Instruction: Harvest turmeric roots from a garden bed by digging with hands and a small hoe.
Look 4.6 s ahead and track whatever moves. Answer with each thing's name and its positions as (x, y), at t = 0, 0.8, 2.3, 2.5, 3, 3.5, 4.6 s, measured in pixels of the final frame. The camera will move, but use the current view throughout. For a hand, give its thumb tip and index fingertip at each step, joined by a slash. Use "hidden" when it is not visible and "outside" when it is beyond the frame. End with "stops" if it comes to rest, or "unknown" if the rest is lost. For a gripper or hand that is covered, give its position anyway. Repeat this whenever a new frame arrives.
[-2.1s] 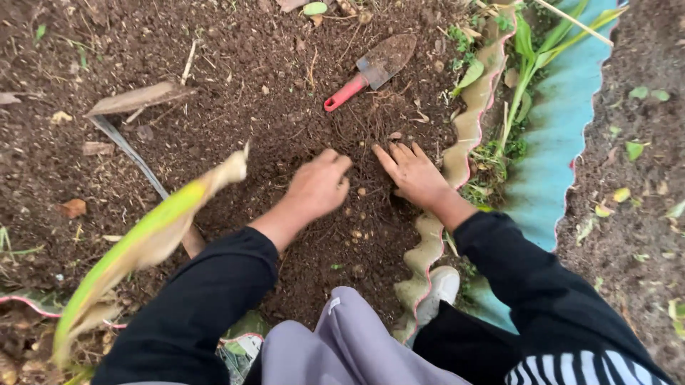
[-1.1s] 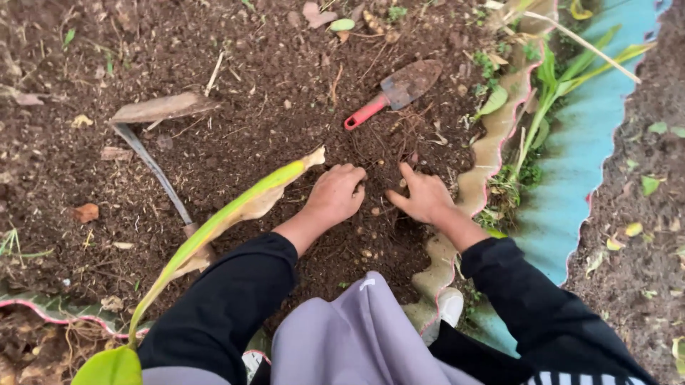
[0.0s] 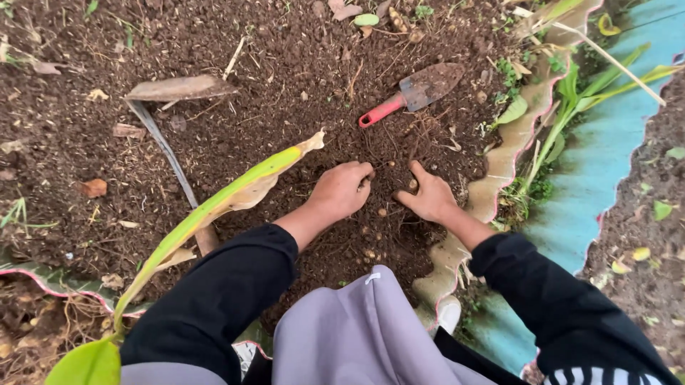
large turmeric root clump: (390, 184) (388, 181) (359, 175) (353, 183) (348, 155) (356, 155) outside
left hand: (367, 184)/(369, 178) (355, 179)/(358, 175) (341, 197)/(301, 128) (348, 224)/(314, 130) (350, 167)/(330, 142) (330, 148)/(318, 135) outside
right hand: (399, 198)/(412, 163) (402, 195)/(409, 169) (411, 160)/(367, 142) (384, 179)/(372, 142) (371, 162)/(366, 144) (372, 149)/(362, 140) (244, 194)/(235, 170)

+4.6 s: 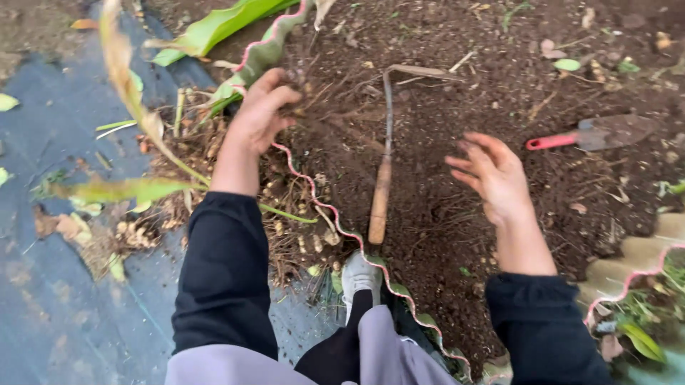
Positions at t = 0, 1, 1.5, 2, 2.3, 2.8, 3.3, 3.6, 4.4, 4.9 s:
left hand: (297, 93)/(298, 79) (408, 149)/(414, 121) (495, 189)/(507, 176) (521, 212)/(533, 201) (515, 209)/(525, 200) (517, 207)/(526, 197) (514, 214)/(524, 206) (514, 218)/(522, 209) (509, 209)/(516, 201) (510, 207)/(517, 199)
right hand: (472, 148)/(467, 135) (598, 233)/(603, 229) (588, 248)/(601, 241) (565, 232)/(614, 235) (576, 232)/(637, 234) (560, 231)/(614, 241) (571, 236)/(605, 245) (577, 236)/(619, 238) (585, 216)/(610, 207) (597, 230)/(606, 212)

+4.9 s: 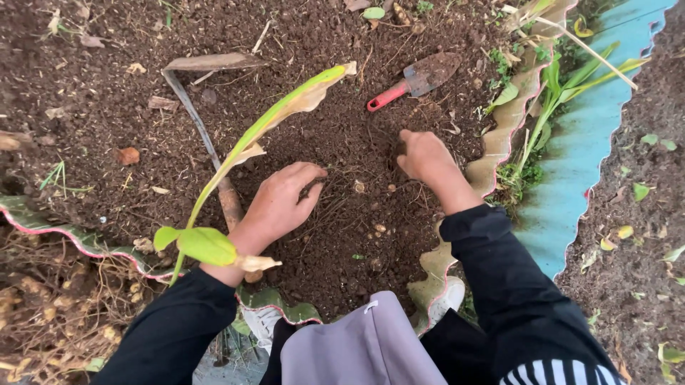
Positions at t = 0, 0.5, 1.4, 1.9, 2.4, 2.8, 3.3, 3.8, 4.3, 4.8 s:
small bunch of soil-covered turmeric roots: (400, 148) (351, 146) (279, 181) stops
left hand: (318, 187)/(321, 174) (300, 139)/(328, 138) (267, 159)/(276, 159) (271, 159)/(274, 161) (272, 160)/(276, 160) (274, 160)/(279, 162) (275, 161)/(283, 164) (280, 164)/(283, 165) (280, 162)/(286, 165) (274, 162)/(275, 164)
right hand: (402, 159)/(404, 139) (414, 109)/(406, 99) (391, 167)/(410, 151) (395, 165)/(411, 154) (393, 163)/(409, 153) (396, 165)/(410, 155) (395, 156)/(416, 151) (402, 154)/(414, 156) (406, 156)/(417, 158) (421, 159)/(427, 156)

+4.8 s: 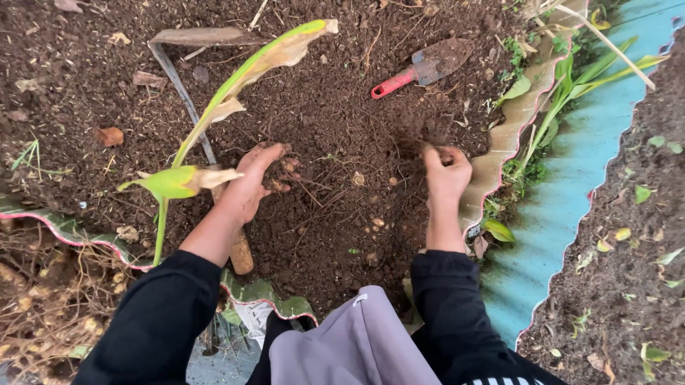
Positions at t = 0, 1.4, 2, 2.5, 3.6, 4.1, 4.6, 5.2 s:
small bunch of soil-covered turmeric roots: (281, 171) (288, 206) (213, 307) hidden hidden hidden hidden hidden
left hand: (277, 146)/(278, 148) (277, 178)/(293, 175) (167, 337)/(225, 240) (116, 286)/(96, 210) (409, 198)/(409, 157) (402, 197)/(402, 172) (399, 193)/(399, 171) (410, 191)/(402, 171)
right hand: (430, 150)/(436, 147) (326, 200)/(330, 179) (410, 161)/(424, 152) (403, 153)/(407, 149) (409, 169)/(411, 162) (410, 170)/(413, 162) (410, 167)/(413, 160) (494, 99)/(487, 95)

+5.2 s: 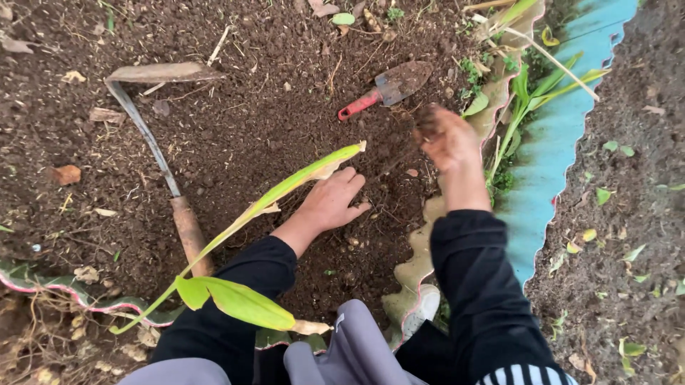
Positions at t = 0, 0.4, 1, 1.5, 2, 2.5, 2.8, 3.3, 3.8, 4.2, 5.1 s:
left hand: (367, 207)/(357, 187) (363, 200)/(354, 191) (356, 189)/(360, 177) (354, 193)/(355, 183) (352, 187)/(347, 187) (348, 187)/(341, 189) (343, 184)/(338, 185) (345, 190)/(343, 188) (305, 186)/(297, 180) (321, 238)/(318, 199) (364, 233)/(364, 185)
right hand: (438, 111)/(433, 107) (505, 101)/(502, 96) (388, 164)/(379, 123) (374, 140)/(365, 114) (376, 155)/(367, 147) (374, 172)/(366, 151) (359, 176)/(358, 150) (362, 174)/(374, 165) (417, 153)/(422, 131) (351, 228)/(370, 167) (384, 206)/(391, 195)

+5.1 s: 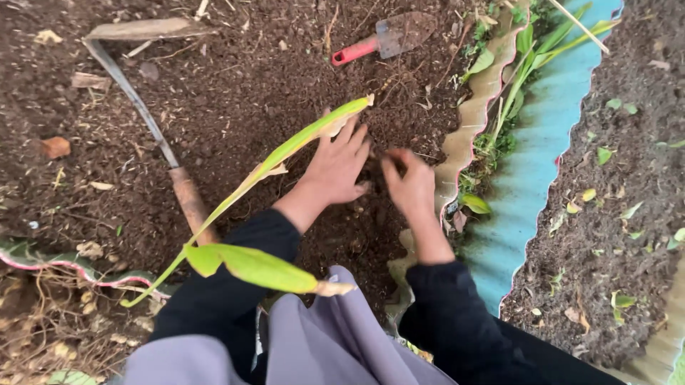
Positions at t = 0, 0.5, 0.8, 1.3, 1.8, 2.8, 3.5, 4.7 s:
left hand: (364, 187)/(365, 138) (316, 134)/(308, 121) (339, 132)/(344, 116) (380, 176)/(378, 143) (377, 167)/(374, 148) (375, 172)/(371, 160) (377, 172)/(373, 153) (316, 275)/(322, 224)
right hand: (384, 161)/(392, 151) (305, 143)/(305, 130) (390, 144)/(399, 134) (396, 190)/(394, 174) (389, 151)/(397, 140) (393, 146)/(392, 147) (387, 172)/(398, 165) (366, 227)/(384, 206)

